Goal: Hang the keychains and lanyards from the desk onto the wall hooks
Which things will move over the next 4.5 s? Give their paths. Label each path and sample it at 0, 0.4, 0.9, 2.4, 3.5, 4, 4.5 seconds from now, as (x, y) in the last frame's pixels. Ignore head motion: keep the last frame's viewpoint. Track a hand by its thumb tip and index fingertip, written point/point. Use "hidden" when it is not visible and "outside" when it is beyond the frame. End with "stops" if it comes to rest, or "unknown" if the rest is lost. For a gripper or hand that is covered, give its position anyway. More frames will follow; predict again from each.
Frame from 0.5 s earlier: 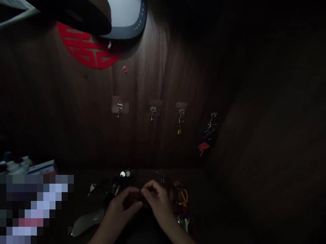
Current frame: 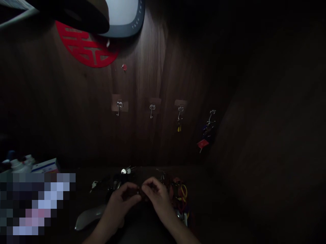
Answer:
small dark key ring: (141, 193) (137, 195) (142, 190) (147, 185) (189, 129) (178, 126) (179, 127)
left hand: (140, 195)/(139, 191) (136, 190)/(134, 188) (137, 190)/(140, 185) (139, 194)/(138, 182) unknown
right hand: (142, 186)/(143, 190) (135, 201)/(139, 194) (147, 185)/(146, 186) (149, 184)/(148, 187) (189, 125)/(194, 121) (179, 121)/(180, 119) (179, 141)/(176, 136)

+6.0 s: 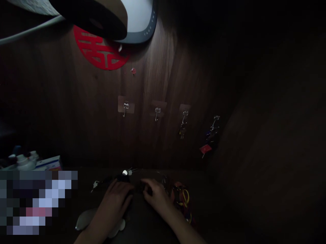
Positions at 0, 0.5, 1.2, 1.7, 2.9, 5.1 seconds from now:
small ring of keys: (140, 188) (140, 192) (134, 190) (138, 193) (140, 189) (182, 130)
left hand: (129, 196)/(136, 189) (134, 197)/(140, 190) (135, 186)/(137, 189) (137, 188)/(137, 196) (136, 190)/(138, 192) unknown
right hand: (147, 191)/(139, 181) (140, 188)/(141, 183) (135, 197)/(138, 189) (140, 192)/(139, 194) (141, 188)/(137, 191) (186, 127)/(187, 129)

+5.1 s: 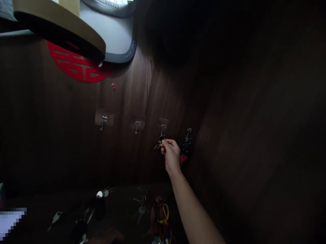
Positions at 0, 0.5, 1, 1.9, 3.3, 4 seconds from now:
thin key ring with small key: hidden hidden hidden (106, 232) (114, 214) (116, 211)
right hand: (163, 140)/(165, 142) (158, 156)/(161, 154) (139, 189)/(139, 186) (108, 232)/(105, 235) (118, 214)/(120, 202) (125, 202)/(124, 199)

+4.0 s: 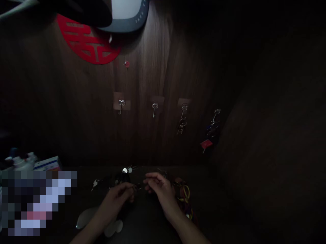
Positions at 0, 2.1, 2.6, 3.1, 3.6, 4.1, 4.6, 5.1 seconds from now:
thin key ring with small key: (140, 186) (194, 123) (185, 123) (183, 124) (183, 124) hidden hidden hidden
right hand: (147, 180)/(146, 177) (198, 118)/(197, 122) (187, 118)/(187, 123) (185, 142)/(184, 142) (155, 181)/(152, 180) (156, 185)/(150, 188) (169, 174)/(162, 170) (174, 172)/(167, 168)

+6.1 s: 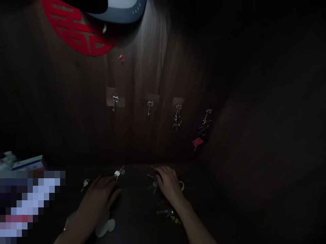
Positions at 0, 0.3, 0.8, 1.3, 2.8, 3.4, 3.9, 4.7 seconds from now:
bunch of silver keys: (154, 182) (153, 183) (143, 189) (145, 187) (134, 193) (132, 195) (133, 195) (172, 145)
left hand: (119, 189)/(121, 185) (125, 199)/(125, 187) (125, 194)/(128, 195) (114, 195)/(126, 182) (131, 193)/(133, 182) (131, 188)/(133, 191) (132, 190)/(134, 192) (132, 193)/(135, 193)
right hand: (158, 175)/(153, 170) (158, 183)/(151, 180) (150, 186)/(147, 188) (145, 179)/(145, 184) (137, 190)/(137, 182) (138, 193)/(134, 190) (138, 192)/(135, 193) (174, 138)/(175, 140)

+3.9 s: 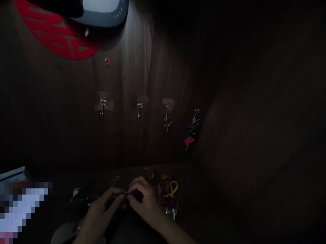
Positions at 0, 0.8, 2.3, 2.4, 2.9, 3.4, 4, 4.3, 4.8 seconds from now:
bunch of silver keys: (125, 200) (163, 145) (166, 126) stops
shiny round-headed keys on ring: (116, 179) (116, 179) (116, 179) (116, 179) (116, 179) (123, 187) (124, 193) (124, 198) (118, 196)
left hand: (124, 195)/(126, 197) (124, 198)/(128, 198) (112, 193)/(118, 189) (110, 192)/(116, 186) (114, 201)/(116, 183) (117, 211)/(131, 193) (122, 202)/(125, 192) (124, 201)/(129, 196) (121, 190)/(122, 197)
right hand: (130, 197)/(126, 197) (163, 139)/(164, 141) (162, 146)/(160, 145) (157, 156)/(155, 156) (139, 185)/(134, 188) (133, 194)/(127, 193) (132, 187)/(129, 190) (130, 188)/(128, 191) (124, 197)/(125, 188)

